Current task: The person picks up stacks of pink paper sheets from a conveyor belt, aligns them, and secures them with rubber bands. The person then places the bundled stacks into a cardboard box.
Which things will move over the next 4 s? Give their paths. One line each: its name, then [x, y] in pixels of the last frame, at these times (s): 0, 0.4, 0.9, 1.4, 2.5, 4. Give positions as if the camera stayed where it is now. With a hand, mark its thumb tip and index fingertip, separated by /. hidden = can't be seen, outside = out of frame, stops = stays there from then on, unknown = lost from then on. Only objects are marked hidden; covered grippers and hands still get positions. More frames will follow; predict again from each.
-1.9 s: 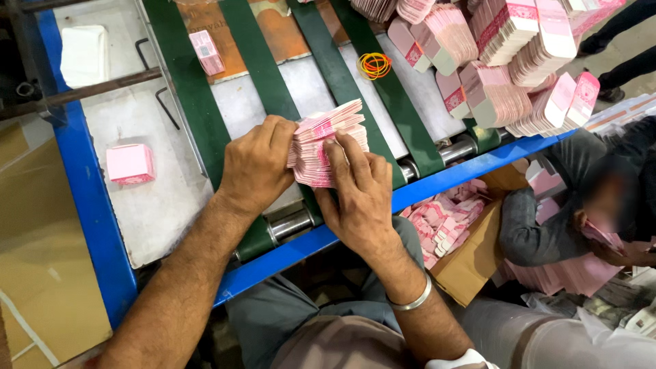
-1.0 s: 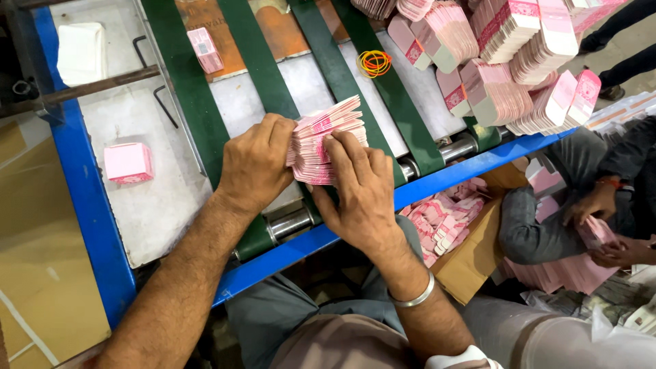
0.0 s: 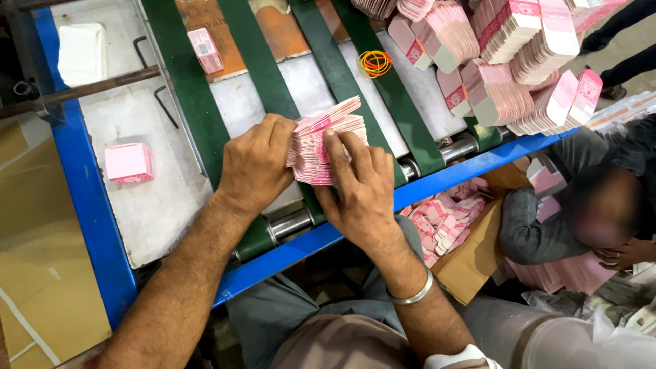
stack of pink paper sheets: [326, 141] [325, 142] [325, 143] [325, 142] [324, 142] [319, 153]
left hand: [303, 148]/[291, 128] [301, 147]/[290, 128] [300, 151]/[291, 128] [299, 150]/[290, 129] [295, 148]/[289, 129] [301, 168]/[295, 137]

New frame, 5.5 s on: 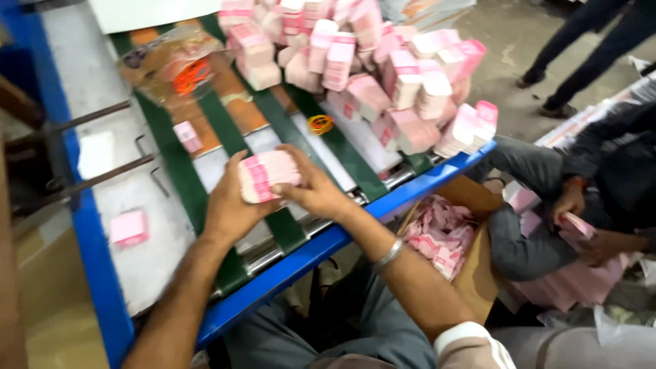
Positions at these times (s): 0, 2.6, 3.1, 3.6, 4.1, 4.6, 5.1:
stack of pink paper sheets: [269, 175] hidden hidden hidden [262, 182] [250, 178] [265, 183]
pair of loose pink paper sheets: hidden hidden [448, 220] [470, 222] [350, 153] [294, 137] [296, 131]
right hand: [275, 191]/[277, 148] [424, 213]/[430, 210] [453, 223]/[457, 219] [475, 244]/[477, 243] [361, 184]/[367, 179] [314, 156]/[301, 140] [314, 141]/[312, 133]

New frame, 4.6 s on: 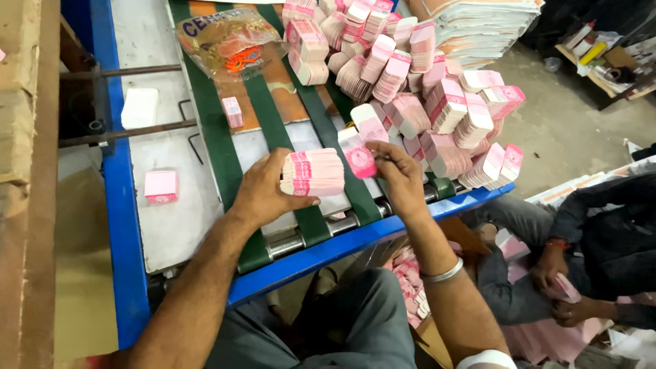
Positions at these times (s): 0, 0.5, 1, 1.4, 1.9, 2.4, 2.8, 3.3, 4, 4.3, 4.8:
stack of pink paper sheets: [313, 172] [325, 180] [325, 183] [317, 186] [283, 178] [265, 181] [284, 182] [309, 174] stops
pair of loose pink paper sheets: [363, 141] [368, 136] [307, 133] [291, 135] [277, 133] [276, 136] [301, 135] hidden hidden hidden hidden
left hand: [316, 205]/[292, 166] [325, 212]/[305, 166] [327, 211]/[307, 169] [317, 213]/[304, 175] [289, 209]/[298, 186] [272, 212]/[280, 199] [284, 214]/[287, 189] [314, 205]/[300, 154] [318, 207]/[299, 154] [315, 213]/[288, 137] [308, 212]/[276, 141]
right hand: [378, 165]/[368, 146] [382, 150]/[382, 142] [346, 138]/[352, 127] [305, 161]/[306, 139] [277, 149]/[281, 125] [285, 113]/[288, 111] [298, 148]/[298, 133] [317, 173]/[307, 162] [323, 203]/[323, 145] [323, 202]/[322, 158] [324, 198]/[333, 147]

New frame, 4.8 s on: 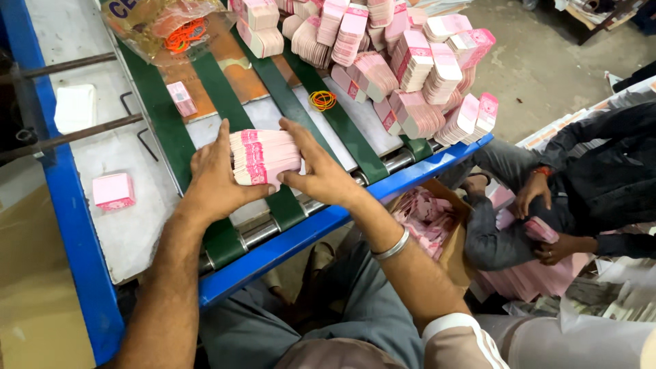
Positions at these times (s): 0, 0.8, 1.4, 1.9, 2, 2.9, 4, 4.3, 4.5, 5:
stack of pink paper sheets: [264, 157] [264, 156] [249, 157] [244, 166] [245, 163] [287, 149] [303, 237] [273, 196] [243, 146] [243, 131]
left hand: [271, 195]/[221, 122] [271, 191]/[236, 127] [269, 190]/[240, 147] [261, 188]/[245, 150] [261, 188]/[242, 154] [254, 179]/[237, 127] [310, 242]/[295, 214] [276, 177]/[262, 157] [240, 124]/[234, 113] [214, 106]/[223, 94]
right hand: [282, 179]/[283, 120] [279, 179]/[283, 122] [252, 182]/[252, 132] [245, 184]/[250, 144] [246, 182]/[249, 142] [300, 144]/[301, 119] [308, 264]/[329, 224] [307, 204]/[316, 165] [338, 142]/[341, 126] [336, 90]/[335, 89]

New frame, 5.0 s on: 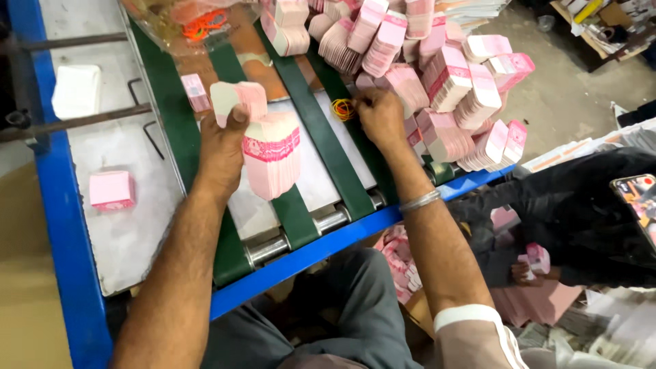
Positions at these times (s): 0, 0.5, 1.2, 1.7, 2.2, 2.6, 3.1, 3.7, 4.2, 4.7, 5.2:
stack of pink paper sheets: [260, 138] [260, 141] [260, 140] [273, 146] [285, 156] [276, 149] [297, 165] [276, 147] [212, 113] [168, 101] [228, 155]
yellow rubber band: hidden hidden [338, 98] [328, 96] [305, 114] [309, 119] [307, 134] [304, 155] [267, 178] [274, 158] [293, 138]
left hand: [235, 111]/[243, 95] [238, 113]/[254, 107] [236, 112]/[256, 109] [249, 116]/[270, 107] [263, 130]/[286, 116] [251, 128]/[281, 113] [280, 139]/[297, 124] [288, 120]/[277, 107] [149, 84]/[186, 78] [72, 74]/[141, 43] [151, 101]/[234, 95]
right hand: [358, 101]/[356, 100] [350, 103]/[349, 101] [348, 98]/[347, 97] [341, 101]/[339, 101] [314, 117]/[315, 122] [320, 119]/[319, 129] [315, 122]/[317, 131] [312, 186]/[298, 149] [263, 238]/[257, 206] [321, 177]/[322, 189] [399, 107]/[353, 95]

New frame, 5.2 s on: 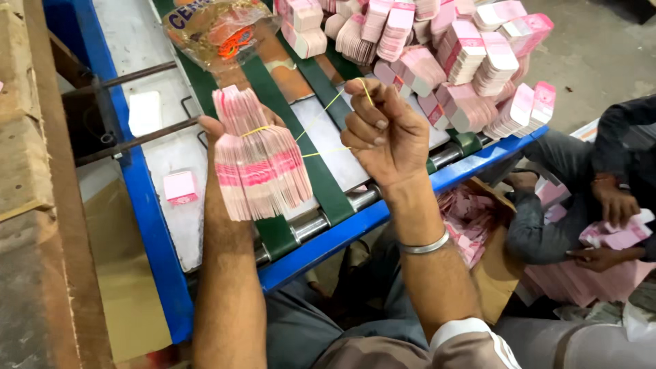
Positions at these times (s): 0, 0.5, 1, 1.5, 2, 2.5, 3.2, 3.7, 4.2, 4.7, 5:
stack of pink paper sheets: [256, 156] [291, 173] [271, 188] [278, 173] [307, 164] [289, 143] [248, 136] [255, 161] [312, 172] [316, 171] [323, 172]
yellow rubber band: [308, 131] [321, 144] [299, 163] [295, 134] [340, 160] [303, 188] [311, 162] [307, 147] [314, 144] [346, 161] [350, 172]
left hand: [190, 119]/[254, 104] [253, 153]/[311, 138] [312, 138]/[344, 139] [308, 139]/[323, 127] [324, 147]/[308, 131] [282, 110]/[278, 108] [168, 108]/[227, 96] [197, 132]/[271, 124] [278, 151]/[316, 138] [332, 150]/[324, 139] [343, 151]/[329, 142]
right hand: [397, 87]/[354, 85] [378, 90]/[368, 95] [349, 130]/[338, 121] [354, 151]/[359, 161] [358, 189]/[335, 158] [292, 240]/[288, 200] [325, 165]/[325, 165] [372, 140]/[330, 123] [337, 124]/[336, 127] [364, 178]/[349, 166] [351, 191]/[342, 172]

